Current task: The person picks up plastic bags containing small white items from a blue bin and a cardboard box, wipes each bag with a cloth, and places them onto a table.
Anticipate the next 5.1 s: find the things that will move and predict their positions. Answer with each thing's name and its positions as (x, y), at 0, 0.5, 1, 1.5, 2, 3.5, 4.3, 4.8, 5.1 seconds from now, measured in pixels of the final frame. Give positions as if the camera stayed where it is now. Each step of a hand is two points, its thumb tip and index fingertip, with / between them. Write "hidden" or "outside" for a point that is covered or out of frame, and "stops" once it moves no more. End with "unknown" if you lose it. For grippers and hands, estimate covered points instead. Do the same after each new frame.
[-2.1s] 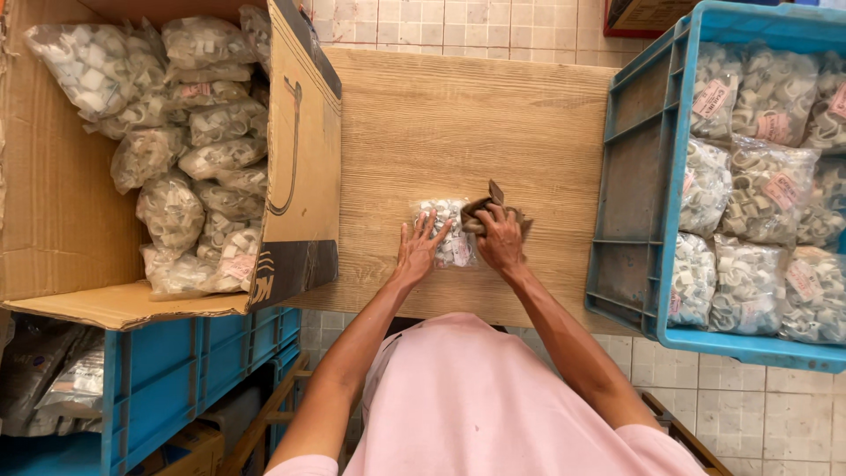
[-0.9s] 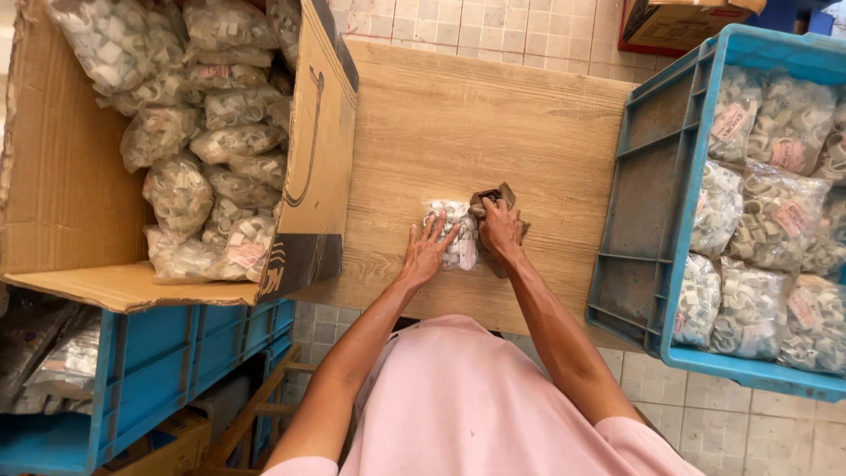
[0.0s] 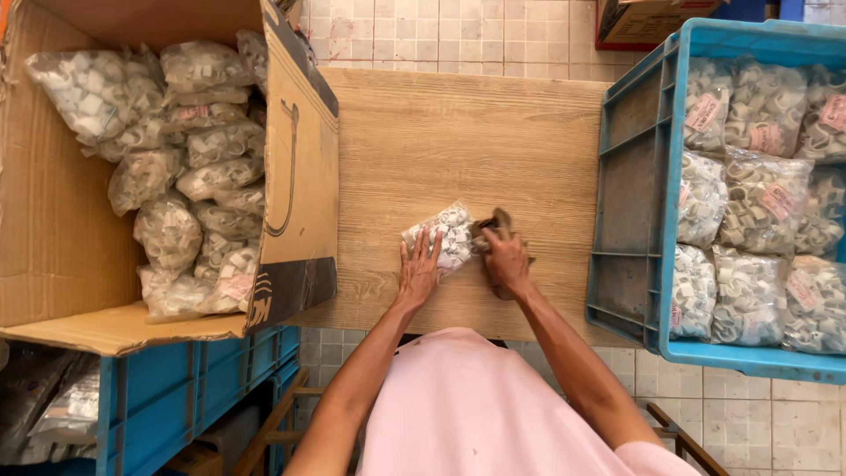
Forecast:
brown cloth: (500, 246) (498, 233) (485, 233) (494, 250) (517, 252) (515, 239) (487, 240) (491, 253) (476, 238)
right hand: (490, 252)/(482, 230) (482, 235)/(472, 211) (475, 238)/(463, 214) (484, 269)/(471, 244) (469, 272)/(475, 270) (487, 251)/(500, 214) (483, 243)/(469, 222) (487, 248)/(472, 224) (476, 248)/(454, 230)

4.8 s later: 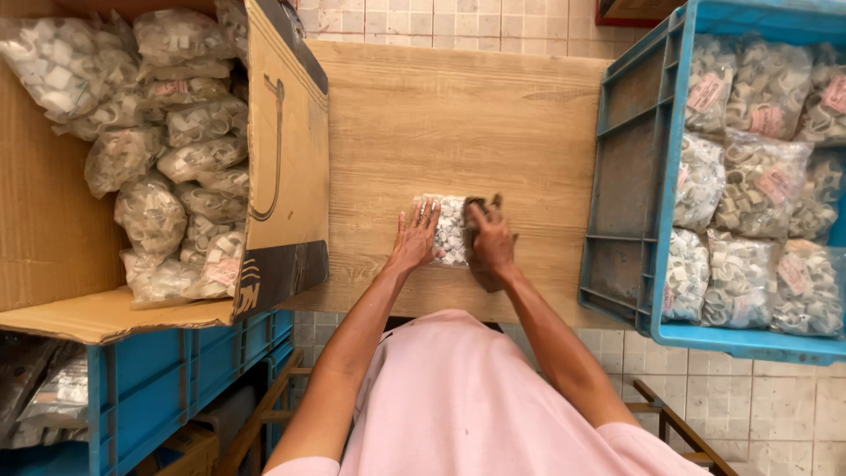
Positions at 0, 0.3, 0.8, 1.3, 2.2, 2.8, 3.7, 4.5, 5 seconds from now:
brown cloth: (486, 235) (471, 221) (493, 246) (485, 240) (487, 233) (479, 234) (498, 230) (474, 224) (476, 213)
left hand: (443, 256)/(439, 205) (443, 256)/(438, 205) (444, 256)/(439, 204) (438, 258)/(443, 205) (437, 251)/(439, 211) (437, 253)/(429, 219) stops
right hand: (482, 231)/(468, 206) (471, 231)/(450, 212) (485, 258)/(470, 243) (477, 257)/(457, 232) (482, 247)/(462, 214) (472, 245)/(457, 225) (490, 227)/(473, 202) (469, 234)/(452, 216) (460, 218)/(450, 201)

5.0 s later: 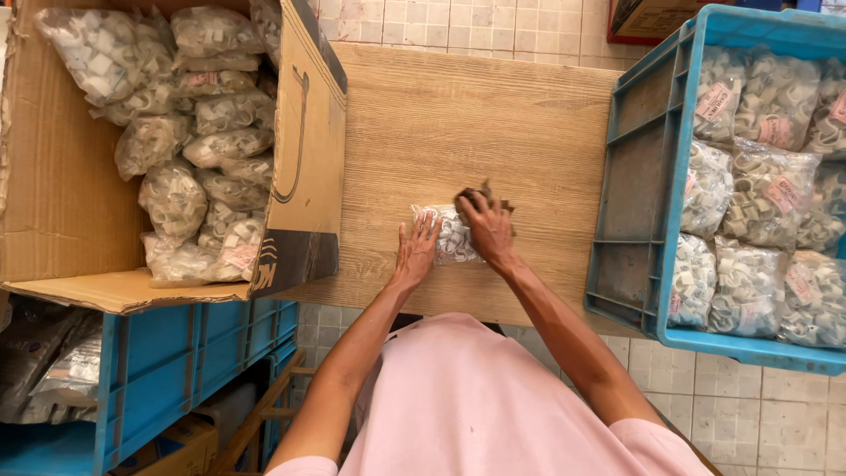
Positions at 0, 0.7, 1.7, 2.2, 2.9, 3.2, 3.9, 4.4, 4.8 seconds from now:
brown cloth: (484, 213) (489, 221) (488, 244) (506, 231) (483, 234) (483, 225) (478, 237) (472, 226) (472, 221)
left hand: (441, 255)/(440, 219) (440, 254)/(440, 220) (441, 253)/(441, 219) (431, 232)/(448, 210) (451, 263)/(432, 220) stops
right hand: (469, 216)/(459, 199) (482, 232)/(469, 210) (464, 260)/(457, 258) (491, 245)/(474, 231) (468, 246)/(453, 233) (464, 234)/(454, 222) (469, 252)/(452, 234) (463, 243)/(454, 226) (465, 234)/(447, 217)

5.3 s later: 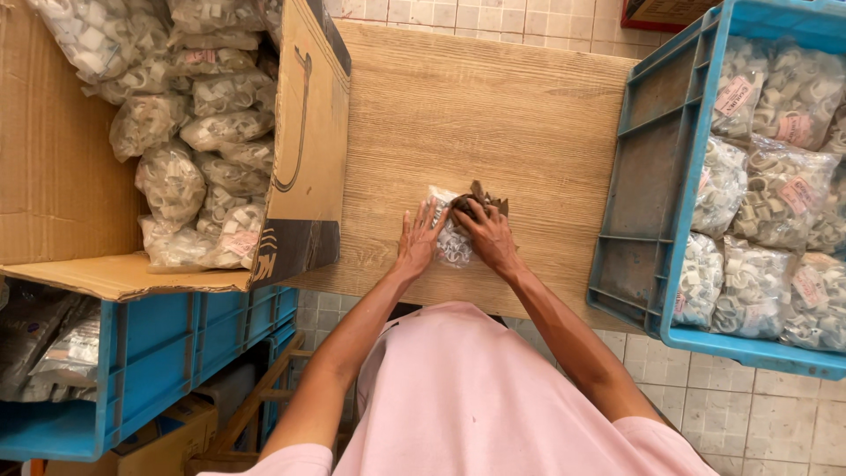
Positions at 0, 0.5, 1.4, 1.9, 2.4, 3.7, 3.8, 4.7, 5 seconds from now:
clear plastic bag of white clips: (449, 227) (446, 219) (437, 215) (436, 219) (439, 221) stops
brown cloth: (478, 212) (494, 238) (473, 221) (471, 213) (478, 208) (489, 205) (501, 208) (493, 200) (501, 211)
left hand: (440, 257)/(447, 210) (426, 220)/(455, 207) (435, 245)/(446, 217) stops
right hand: (466, 227)/(454, 212) (488, 239)/(476, 210) (461, 235)/(442, 217) (452, 219)/(441, 206) (466, 210)/(452, 196) (475, 217)/(467, 197) (489, 215)/(484, 191) (475, 208)/(471, 193) (492, 220)/(483, 202)

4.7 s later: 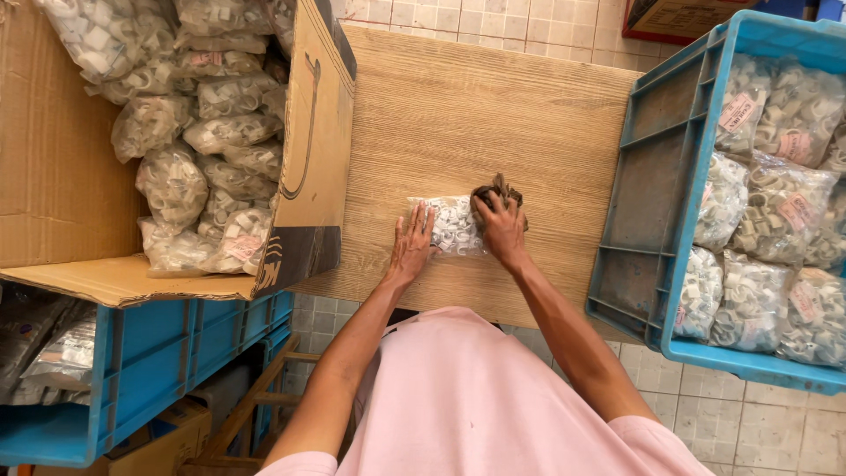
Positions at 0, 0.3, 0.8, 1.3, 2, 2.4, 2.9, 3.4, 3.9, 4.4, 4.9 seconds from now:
clear plastic bag of white clips: (448, 225) (448, 225) (440, 225) (445, 225) (446, 223) (448, 222) (448, 222) (451, 228) (482, 243) (472, 257) (643, 273)
brown cloth: (498, 208) (506, 219) (478, 208) (497, 203) (516, 240) (525, 243) stops
left hand: (439, 253)/(434, 211) (438, 253)/(440, 213) (439, 252)/(448, 223) (438, 253)/(448, 224) (438, 252)/(449, 223) (438, 256)/(444, 227) (438, 262)/(441, 234) (450, 237)/(456, 219) (471, 243)/(473, 202) (441, 258)/(473, 245) (580, 272)/(608, 269)
right hand: (479, 215)/(476, 199) (496, 227)/(487, 209) (459, 212)/(449, 206) (469, 203)/(469, 196) (486, 251)/(486, 239) (505, 265)/(501, 232) (462, 247)/(474, 238) (489, 235)/(479, 238) (488, 236)/(494, 218) (476, 261)/(485, 236) (612, 294)/(634, 247)

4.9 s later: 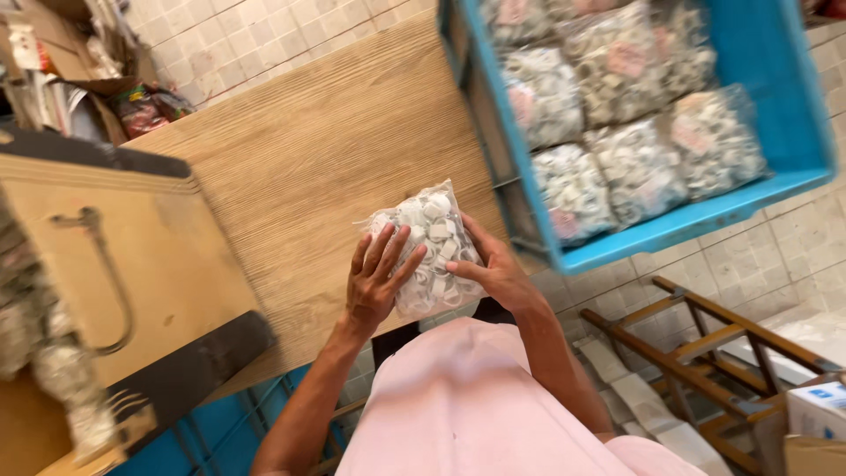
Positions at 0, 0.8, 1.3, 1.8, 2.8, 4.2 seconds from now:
clear plastic bag of white clips: (423, 251) (765, 46) outside (722, 12) (714, 14) hidden
left hand: (409, 263)/(427, 247) (704, 80)/(747, 63) (640, 61)/(701, 8) (680, 72)/(683, 13) (555, 183)/(551, 144) (57, 443)/outside
right hand: (441, 270)/(446, 209) (734, 114)/(742, 66) (743, 50)/outside (697, 80)/(724, 30) (620, 164)/(619, 126) (158, 334)/(127, 316)

